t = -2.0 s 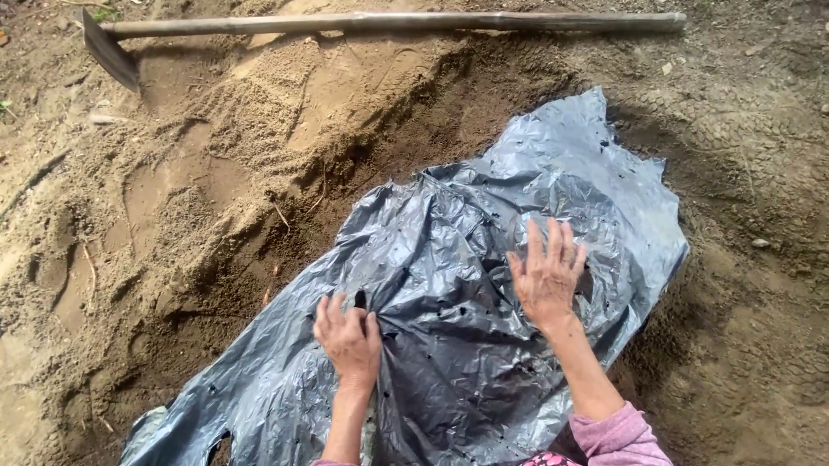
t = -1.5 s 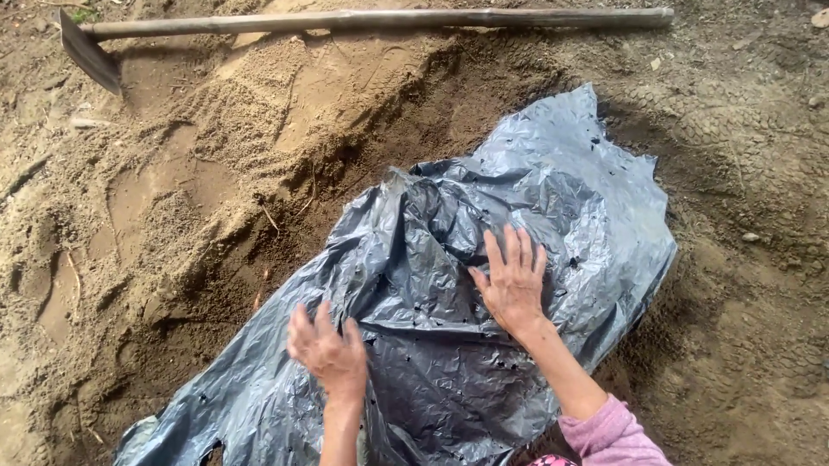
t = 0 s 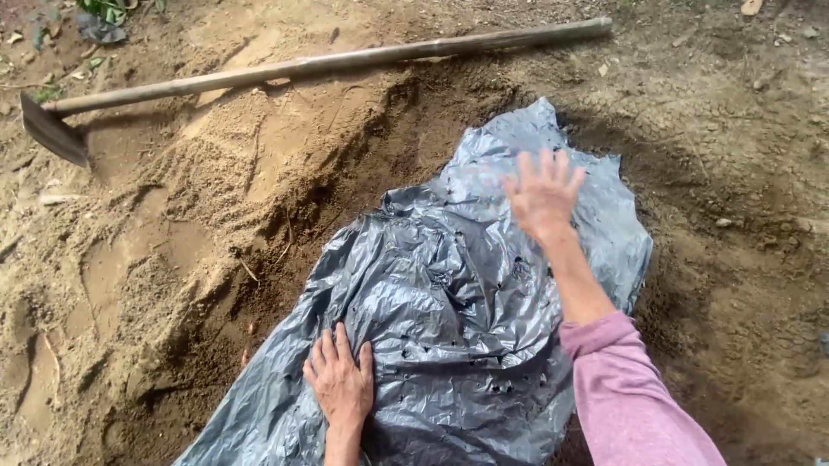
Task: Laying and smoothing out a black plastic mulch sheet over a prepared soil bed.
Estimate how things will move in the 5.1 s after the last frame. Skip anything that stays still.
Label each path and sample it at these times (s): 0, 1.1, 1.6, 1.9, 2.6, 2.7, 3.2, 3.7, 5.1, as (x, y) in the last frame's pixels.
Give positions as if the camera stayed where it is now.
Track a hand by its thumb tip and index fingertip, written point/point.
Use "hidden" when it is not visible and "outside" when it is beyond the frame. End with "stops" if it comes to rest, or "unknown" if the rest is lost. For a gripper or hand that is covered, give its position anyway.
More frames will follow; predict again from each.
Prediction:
black plastic mulch sheet: (369, 369) (352, 392) (352, 431) (367, 456) outside (355, 456) (338, 459) outside (343, 440)
left hand: (368, 345)/(337, 322) (510, 441)/(487, 391) (401, 464)/(359, 443) outside outside outside outside outside outside
right hand: (498, 178)/(520, 158) (485, 315)/(500, 269) (378, 349)/(375, 305) (351, 398)/(334, 364) outside outside outside outside outside

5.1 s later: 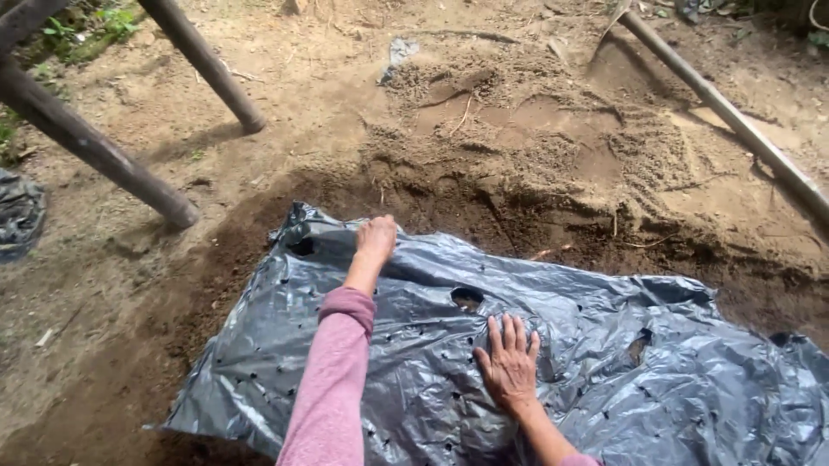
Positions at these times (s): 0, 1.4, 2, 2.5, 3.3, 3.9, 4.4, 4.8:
black plastic mulch sheet: (576, 375) (584, 393) (584, 404) (582, 397) (604, 406) (592, 395) stops
left hand: (387, 230)/(387, 231) (365, 326)/(356, 297) (375, 370)/(363, 333) (315, 378)/(293, 349) (556, 413)/(577, 375) (581, 450)/(597, 410) (577, 444)/(590, 403) (582, 435)/(589, 393)
right hand: (476, 351)/(491, 319) (472, 347)/(489, 317) (448, 383)/(465, 348) (449, 411)/(463, 374) (704, 448)/(737, 438) (667, 359)/(660, 341) (633, 336)/(639, 344) (673, 334)/(670, 339)

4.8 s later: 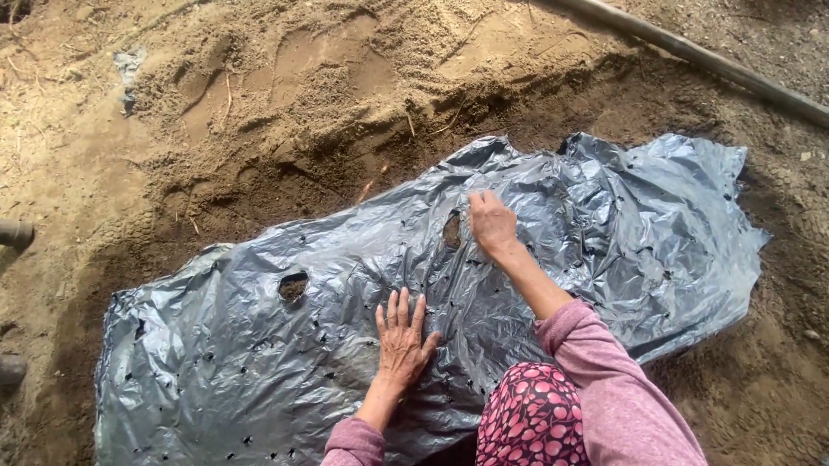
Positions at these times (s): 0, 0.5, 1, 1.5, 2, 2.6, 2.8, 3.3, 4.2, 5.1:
black plastic mulch sheet: (434, 291) (442, 285) (444, 275) (446, 278) (466, 267) (457, 265) (460, 264) (464, 268) (480, 274) (449, 274)
left hand: (438, 330)/(423, 295) (433, 266)/(430, 249) (435, 236)/(427, 227) (443, 243)/(439, 237) (498, 280)/(491, 244) (494, 282)/(488, 246) (493, 282)/(487, 246) (490, 284)/(484, 248) (557, 369)/(585, 331) (508, 285)/(501, 246)
right hand: (474, 199)/(475, 204) (499, 210)/(514, 185) (490, 228)/(510, 198) (494, 227)/(512, 198) (542, 179)/(560, 158) (598, 150)/(614, 149) (642, 150)/(669, 143) (714, 226)/(738, 225) (619, 245)/(646, 224) (737, 214)/(736, 220)

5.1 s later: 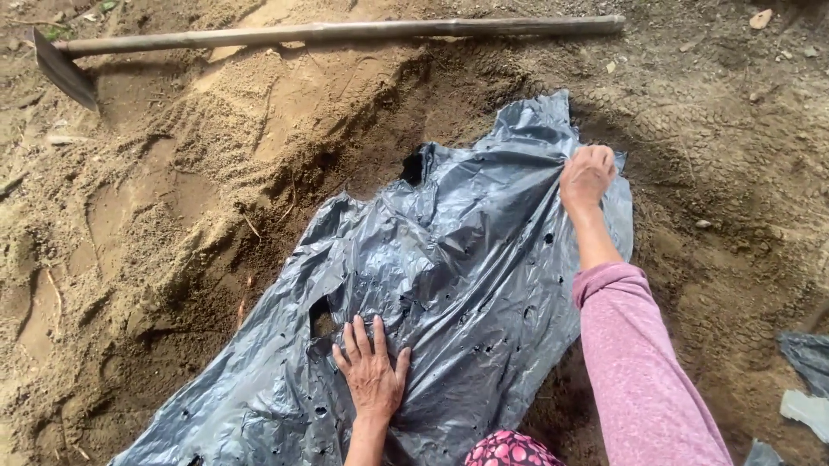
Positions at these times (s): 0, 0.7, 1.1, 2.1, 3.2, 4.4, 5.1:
left hand: (407, 349)/(376, 318) (404, 349)/(376, 319) (311, 367)/(277, 362) (452, 417)/(433, 384) (421, 366)/(394, 335) stops
right hand: (576, 161)/(579, 166) (425, 181)/(429, 191) (438, 157)/(444, 135) (625, 200)/(636, 198) (545, 107)/(568, 81) (502, 151)/(523, 140) (647, 203)/(640, 206)

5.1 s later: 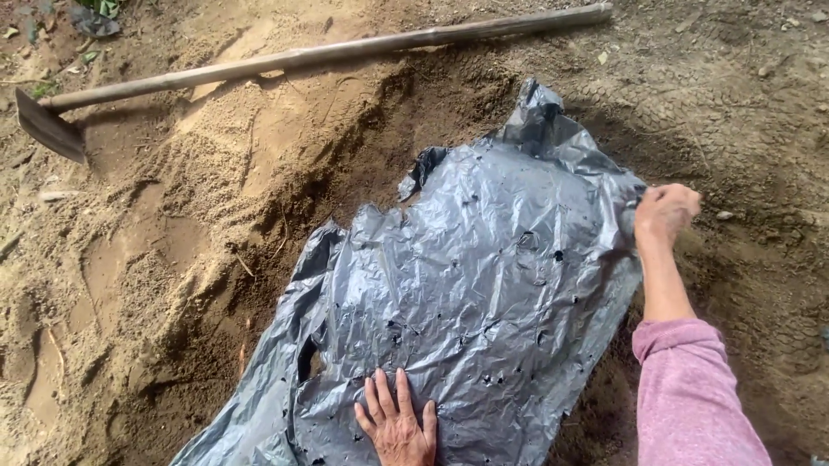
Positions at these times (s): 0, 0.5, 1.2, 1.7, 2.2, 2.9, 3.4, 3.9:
black plastic mulch sheet: (360, 391) (358, 393) (366, 394) (382, 389) (402, 377) (422, 344) (410, 334) (400, 344)
left hand: (432, 402)/(398, 372) (431, 402)/(399, 372) (434, 401)/(400, 371) (366, 396)/(331, 376) (357, 358)/(322, 341) outside/(226, 454) outside outside
right hand: (658, 197)/(651, 201) (530, 152)/(545, 139) (434, 205)/(443, 175) (365, 300)/(363, 263) (371, 299)/(368, 264) (377, 288)/(378, 256) (280, 465)/(258, 440) (282, 455)/(272, 422)

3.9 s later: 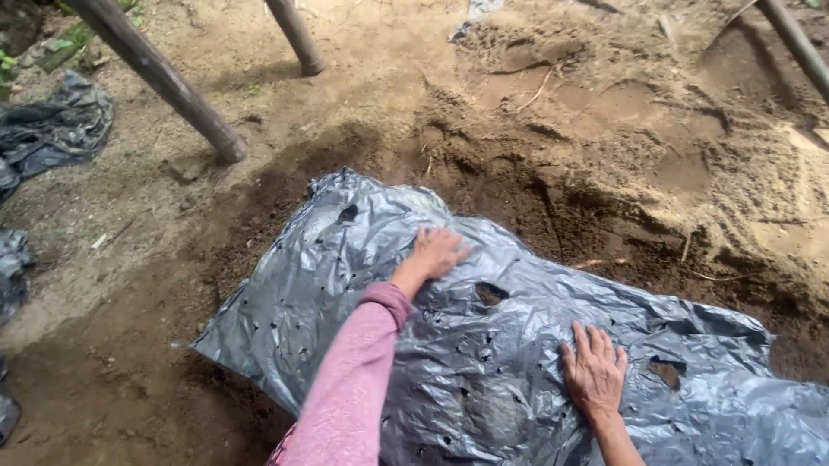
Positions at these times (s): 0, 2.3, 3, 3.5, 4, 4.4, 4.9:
black plastic mulch sheet: (576, 382) (526, 353) (526, 353) (526, 352) (518, 366) (516, 384) (523, 384)
right hand: (561, 347)/(575, 325) outside outside outside outside stops

